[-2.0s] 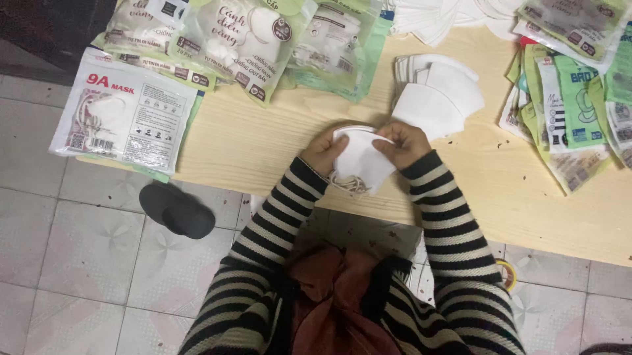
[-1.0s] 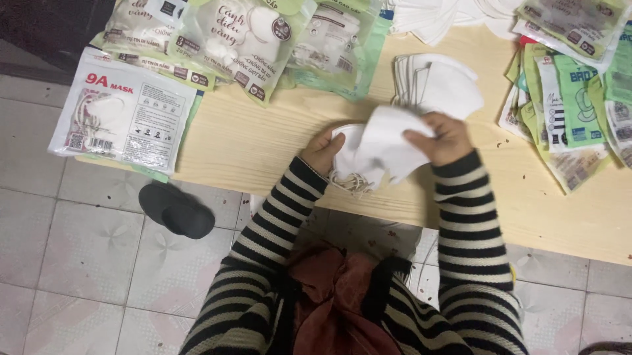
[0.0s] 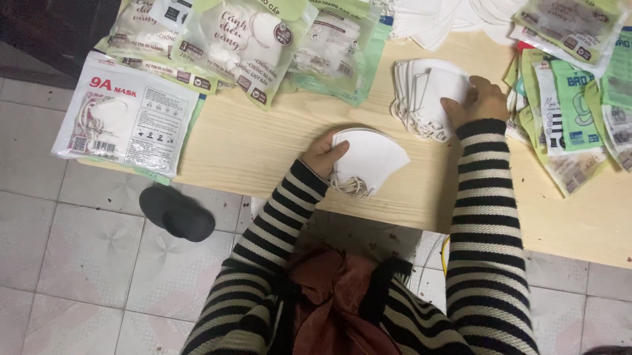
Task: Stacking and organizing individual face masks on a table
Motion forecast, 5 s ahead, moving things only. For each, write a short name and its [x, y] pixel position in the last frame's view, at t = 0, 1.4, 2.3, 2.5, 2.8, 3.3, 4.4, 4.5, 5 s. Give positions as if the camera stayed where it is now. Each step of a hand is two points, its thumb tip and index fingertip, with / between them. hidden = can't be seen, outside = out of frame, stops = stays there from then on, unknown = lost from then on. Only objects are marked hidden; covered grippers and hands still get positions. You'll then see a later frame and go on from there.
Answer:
white face mask: [444, 99] [376, 152] [367, 159] [372, 159] hidden hidden hidden hidden hidden
white face mask: hidden hidden hidden hidden [437, 98] [432, 106] [428, 109] stops
left hand: [347, 141]/[352, 125] [334, 133]/[345, 128] [339, 133]/[350, 128] [352, 138]/[356, 124] stops
right hand: [445, 101]/[474, 80] [387, 137]/[393, 129] [376, 140]/[378, 136] [387, 128]/[392, 123] [441, 98]/[468, 66] [446, 104]/[461, 84] [447, 110]/[460, 97] [447, 107]/[458, 101] [444, 100]/[458, 95]

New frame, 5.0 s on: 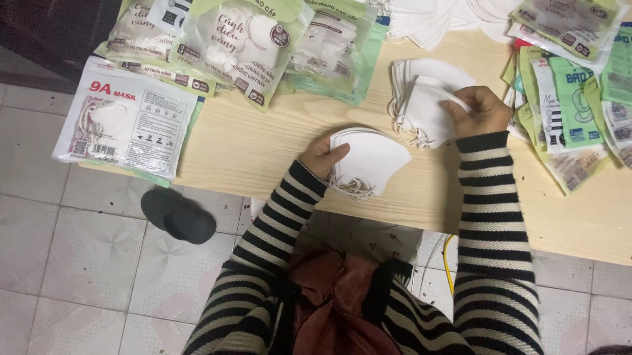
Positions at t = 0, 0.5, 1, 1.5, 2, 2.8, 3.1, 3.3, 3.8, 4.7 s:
stack of white face masks: [366, 160] [367, 161] [349, 161] [367, 159] [366, 158] [360, 159] [359, 159] [357, 157] [351, 157] [366, 161]
white face mask: [431, 110] [424, 112] [384, 156] [374, 160] hidden hidden hidden hidden hidden hidden
white face mask: hidden hidden [424, 99] [424, 99] [423, 111] [367, 157] [360, 158] hidden hidden hidden
left hand: [350, 143]/[354, 132] [350, 144]/[356, 135] [346, 135]/[354, 125] [352, 144]/[353, 123] [343, 145]/[338, 112] [336, 128]/[354, 142] [339, 137]/[345, 151] [345, 138]/[348, 153] [337, 140]/[335, 143] [345, 143]/[347, 141]
right hand: [443, 99]/[456, 94] [448, 100]/[456, 101] [393, 133]/[401, 127] [414, 105]/[428, 99] [445, 109]/[453, 98] [383, 138]/[392, 131] [364, 149]/[374, 131] [368, 149]/[377, 131] [352, 150]/[353, 131] [407, 104]/[409, 98]

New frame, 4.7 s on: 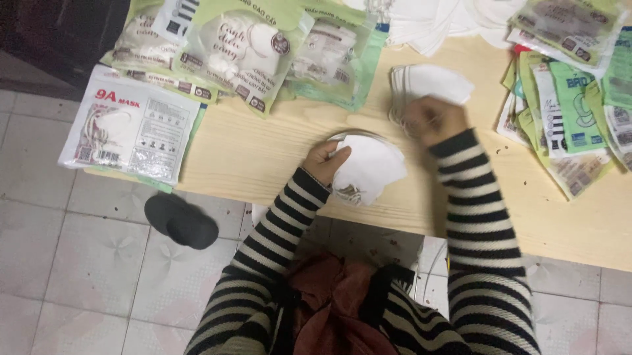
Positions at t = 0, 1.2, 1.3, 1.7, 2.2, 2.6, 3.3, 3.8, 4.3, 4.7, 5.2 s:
stack of white face masks: [365, 168] [364, 162] [356, 163] [362, 170] [371, 166] [392, 163] [385, 135] [374, 136] [375, 137] [376, 131] [376, 131]
white face mask: [437, 87] [427, 129] [396, 153] [367, 164] [376, 165] hidden hidden hidden hidden hidden hidden
white face mask: hidden hidden hidden hidden [435, 96] [433, 96] [445, 91] [381, 135] [380, 140] [381, 131] hidden
left hand: [344, 150]/[346, 148] [348, 142]/[350, 141] [345, 141]/[348, 140] [357, 146]/[358, 143] [356, 145]/[360, 139] [385, 141]/[381, 133] [367, 123]/[355, 109] [343, 113]/[351, 103] [344, 111]/[357, 107] [358, 113]/[364, 105] [354, 113]/[356, 110]
right hand: [405, 111]/[407, 105] [448, 122]/[453, 120] [415, 141]/[422, 136] [386, 147]/[390, 141] [440, 99]/[478, 64] [437, 98]/[460, 74] [467, 79]/[479, 73] [392, 129]/[398, 125] [392, 135]/[399, 130] [416, 105]/[415, 104] [429, 103]/[461, 79]

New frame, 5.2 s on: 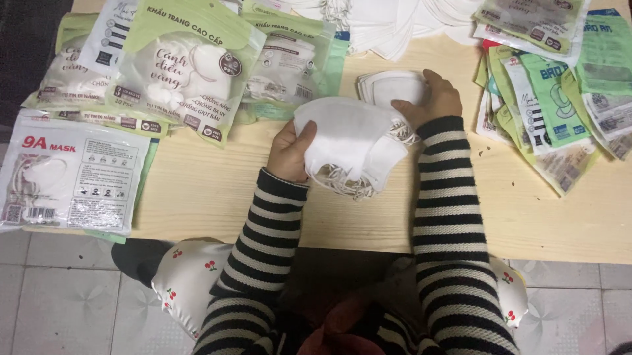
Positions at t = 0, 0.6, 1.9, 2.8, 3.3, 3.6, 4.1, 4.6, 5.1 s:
stack of white face masks: [341, 136] [335, 131] [328, 124] [329, 128] [332, 131] [316, 121] [316, 114] [326, 122] [309, 118]
white face mask: [398, 94] [415, 99] [333, 124] hidden hidden hidden hidden hidden hidden
white face mask: hidden hidden [398, 96] [356, 124] [338, 130] hidden hidden hidden hidden
white face mask: hidden hidden hidden hidden hidden [396, 97] [411, 89] [349, 125] [314, 120]
left hand: [314, 120]/[316, 116] [307, 121]/[313, 109] [299, 113]/[300, 103] [296, 115]/[302, 102] [311, 118]/[314, 104] [289, 107]/[296, 98] [287, 114]/[288, 99] [289, 115]/[289, 97] [284, 115]/[275, 95]
right hand: [397, 100]/[427, 72] [432, 81]/[440, 77] [403, 102]/[424, 80] [369, 100]/[375, 93] [360, 99]/[364, 96] [400, 95]/[424, 73] [439, 71]/[441, 72] [363, 96]/[369, 92] [348, 126]/[360, 108]

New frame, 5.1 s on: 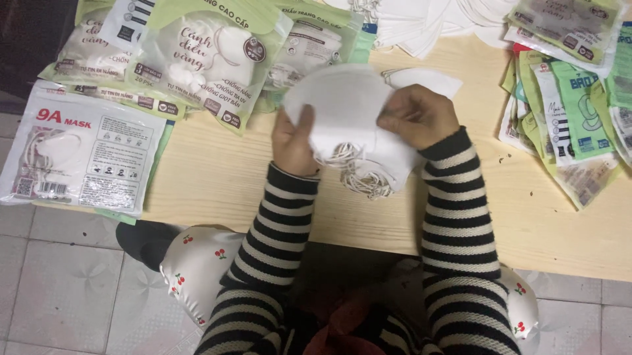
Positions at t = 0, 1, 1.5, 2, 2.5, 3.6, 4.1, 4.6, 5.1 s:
stack of white face masks: [336, 111] [327, 106] [346, 121] [348, 123] [349, 127] [356, 136] [356, 136] [355, 136] [348, 134]
small stack of white face masks: [385, 166] [410, 124] [410, 122] [410, 122] hidden hidden hidden hidden hidden
white face mask: hidden hidden [416, 100] [418, 104] [437, 110] [361, 139] hidden hidden hidden
white face mask: hidden hidden hidden hidden hidden [421, 108] [420, 108] [418, 102] [408, 122]
left hand: [311, 107]/[303, 85] [294, 101]/[291, 84] [318, 109]/[312, 93] [321, 108]/[319, 98] [328, 115]/[330, 101] [338, 123]/[335, 102] [337, 121]/[338, 105] [339, 122]/[335, 103] [333, 118]/[332, 101]
right hand: [372, 123]/[386, 105] [412, 120]/[418, 96] [427, 90]/[432, 76] [423, 104]/[439, 89] [451, 101]/[469, 82] [426, 113]/[449, 91] [427, 112]/[446, 92] [442, 91]/[443, 78] [428, 91]/[430, 83]

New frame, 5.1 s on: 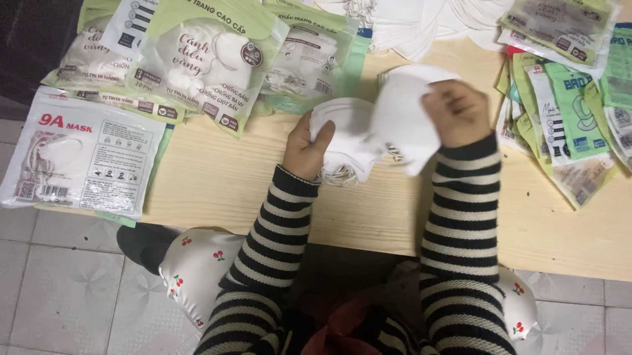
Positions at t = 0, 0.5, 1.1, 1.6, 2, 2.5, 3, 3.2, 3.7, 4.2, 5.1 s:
stack of white face masks: [345, 136] [344, 136] [347, 141] [349, 137] [356, 143] [364, 130] [339, 124] [353, 140] [333, 128] [312, 158] [318, 158]
white face mask: [403, 123] [346, 133] hidden hidden hidden hidden hidden hidden hidden hidden hidden
left hand: [330, 121]/[328, 104] [334, 122]/[323, 98] [301, 112]/[315, 100] [314, 123]/[319, 98] [321, 124]/[323, 100] [284, 106]/[319, 108] [326, 121]/[319, 103] [350, 142]/[346, 114] [294, 121]/[304, 95] [282, 114]/[300, 117] [290, 108]/[307, 113]
right hand: [422, 93]/[424, 85] [370, 110]/[372, 95] [363, 150]/[362, 133] [345, 153]/[348, 114] [354, 135]/[352, 105] [374, 126]/[367, 102] [405, 94]/[394, 73] [358, 146]/[375, 88] [331, 142]/[341, 124] [339, 163]/[327, 127] [331, 154]/[331, 117]

